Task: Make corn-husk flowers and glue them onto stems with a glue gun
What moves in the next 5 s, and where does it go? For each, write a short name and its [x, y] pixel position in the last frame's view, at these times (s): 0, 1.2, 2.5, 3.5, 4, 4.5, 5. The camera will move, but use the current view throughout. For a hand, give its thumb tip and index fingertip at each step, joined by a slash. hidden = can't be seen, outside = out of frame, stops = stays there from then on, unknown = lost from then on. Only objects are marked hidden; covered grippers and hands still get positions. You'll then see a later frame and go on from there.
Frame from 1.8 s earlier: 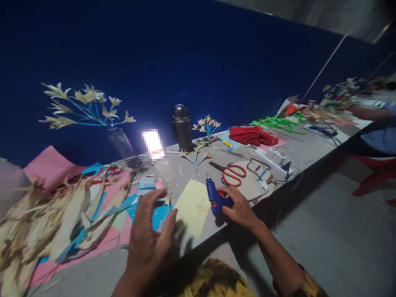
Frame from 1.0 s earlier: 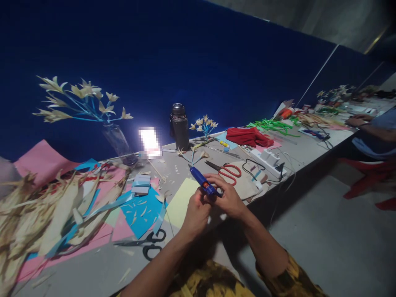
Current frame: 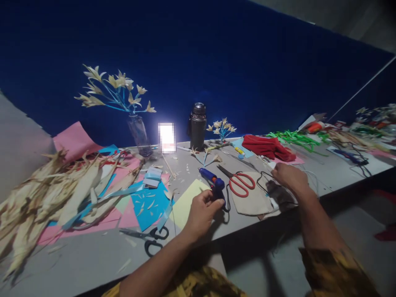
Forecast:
blue glue gun: [212, 181] [215, 185] [218, 186] [220, 188] [230, 196] [218, 198] [205, 206]
thin wooden stick: [267, 164] [261, 222] [256, 219] [264, 197] [209, 169] stops
corn-husk flower on a stem: [169, 195] [169, 195] [169, 195] [169, 195] [169, 195] [169, 195] [182, 180]
light blue paper strip: [165, 216] [165, 216] [165, 216] [165, 216] [165, 216] [168, 209] [172, 197]
left hand: [224, 202]/[223, 200] [218, 206]/[217, 205] [220, 207]/[216, 208] [218, 207]/[217, 205] [218, 224]/[224, 213] [172, 221]/[172, 227] [171, 212]/[168, 221]
right hand: [274, 172]/[276, 175] [287, 248]/[271, 229] [289, 251]/[273, 234] [272, 212]/[267, 208] [221, 208]/[222, 204] [212, 211]/[213, 203] [204, 218]/[204, 212]

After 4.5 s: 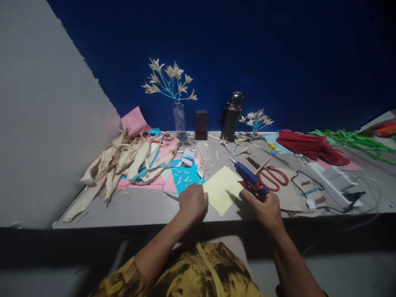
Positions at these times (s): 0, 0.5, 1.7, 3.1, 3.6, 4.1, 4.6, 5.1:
blue glue gun: [251, 179] [238, 182] [242, 185] [221, 184] stops
corn-husk flower on a stem: [201, 173] [215, 160] [211, 159] [220, 157] [210, 159] [213, 163] [212, 163] [208, 161]
light blue paper strip: [200, 183] [207, 172] [204, 171] [211, 169] [203, 167] [206, 171] [204, 182] [202, 173]
left hand: [204, 193]/[202, 197] [206, 183]/[203, 189] [204, 181]/[201, 188] [214, 182]/[213, 190] [208, 168]/[208, 166] [211, 173]/[207, 174] [211, 172]/[208, 174] [209, 170]/[207, 172]
right hand: [242, 189]/[242, 185] [235, 193]/[234, 190] [238, 193]/[239, 192] [209, 192]/[210, 197] [205, 194]/[206, 201] [213, 177]/[211, 183] [212, 175]/[214, 180] [211, 178]/[207, 179]

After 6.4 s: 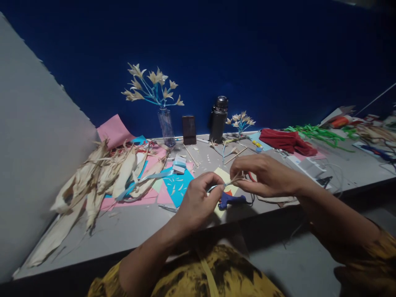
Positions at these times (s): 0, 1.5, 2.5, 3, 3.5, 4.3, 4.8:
corn-husk flower on a stem: [234, 179] [203, 168] [203, 169] [202, 170] [202, 168] [202, 168] [198, 169]
light blue paper strip: [212, 190] [200, 178] [200, 179] [198, 181] [195, 182] [194, 184] [187, 185]
left hand: [223, 186]/[224, 191] [209, 177]/[205, 180] [207, 180]/[204, 185] [207, 177]/[206, 183] [206, 180]/[203, 181] [204, 184]/[198, 185] [198, 183]/[192, 185]
right hand: [240, 182]/[236, 183] [206, 193]/[209, 199] [203, 194]/[206, 200] [204, 194]/[205, 199] [202, 191]/[205, 196] [201, 191]/[201, 197] [214, 193]/[212, 193]

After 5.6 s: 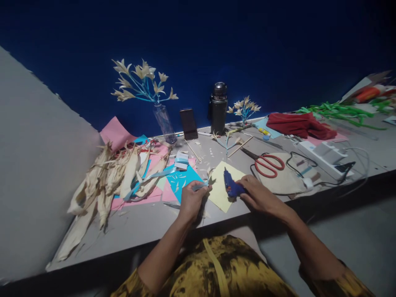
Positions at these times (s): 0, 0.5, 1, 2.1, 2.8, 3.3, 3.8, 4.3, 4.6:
blue glue gun: [232, 186] [238, 195] [234, 198] [223, 192] stops
corn-husk flower on a stem: [209, 175] [214, 171] [216, 171] [216, 166] [217, 167] [215, 168] [223, 173] [234, 177] [227, 176]
light blue paper strip: [199, 186] [205, 182] [205, 182] [209, 180] [207, 185] [205, 186] [212, 189] [215, 197] [212, 193]
left hand: [211, 186]/[204, 188] [213, 183]/[209, 184] [214, 185]/[212, 186] [220, 181]/[212, 178] [218, 184]/[215, 185] [217, 184]/[213, 185] [225, 189]/[222, 193] [227, 194]/[226, 200] [223, 192]/[223, 199]
right hand: [243, 193]/[235, 185] [250, 204]/[239, 196] [246, 205]/[236, 196] [224, 200]/[219, 203] [212, 199]/[215, 203] [211, 198]/[217, 202] [227, 185]/[220, 182] [226, 184]/[230, 186] [233, 186]/[224, 181]

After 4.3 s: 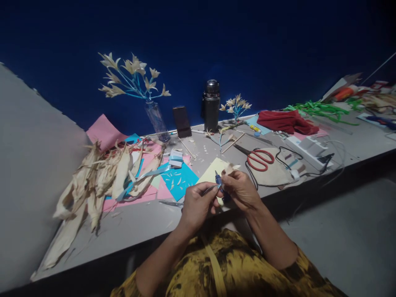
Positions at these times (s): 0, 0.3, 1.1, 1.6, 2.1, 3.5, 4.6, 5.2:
corn-husk flower on a stem: [228, 171] [221, 170] [217, 169] [213, 168] [202, 161] [208, 162] [206, 161] [205, 164]
light blue paper strip: [210, 191] [207, 187] [204, 187] [200, 186] [191, 180] [195, 184] [193, 187] [196, 187]
left hand: [222, 187]/[221, 193] [217, 185]/[218, 192] [215, 185]/[215, 192] [211, 184]/[212, 190] [201, 179]/[203, 184] [202, 181]/[208, 189] [204, 184]/[201, 191] [202, 186]/[199, 197]
right hand: [220, 178]/[225, 180] [227, 179]/[218, 175] [222, 179]/[222, 194] [222, 180]/[226, 196] [208, 183]/[213, 186] [200, 174]/[207, 180] [201, 180]/[206, 186] [201, 177]/[198, 183]

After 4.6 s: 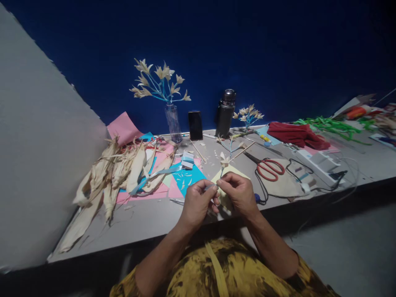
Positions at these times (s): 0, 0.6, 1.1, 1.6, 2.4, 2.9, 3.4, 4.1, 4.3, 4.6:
blue glue gun: hidden hidden hidden hidden hidden [233, 193] [232, 184] [234, 194] [235, 190] [260, 175]
corn-husk flower on a stem: [223, 164] [222, 167] [230, 167] [225, 167] [234, 173] [224, 168] [238, 174] [220, 165] [218, 164] [217, 165]
light blue paper strip: [210, 187] [213, 188] [217, 191] [212, 191] [215, 192] [211, 188] [221, 194] [213, 186] stops
left hand: [222, 186]/[217, 192] [218, 187]/[215, 198] [219, 189]/[218, 201] [217, 189]/[215, 198] [218, 193]/[215, 197] [215, 189]/[212, 195] [224, 194]/[220, 197] [219, 184]/[215, 187] stops
right hand: [218, 181]/[221, 188] [218, 179]/[213, 184] [219, 182]/[227, 190] [225, 183]/[218, 186] [219, 188]/[222, 194] [243, 195]/[238, 191] [225, 190]/[229, 198] [244, 201]/[236, 190] [245, 196]/[239, 188] [264, 186]/[260, 178]

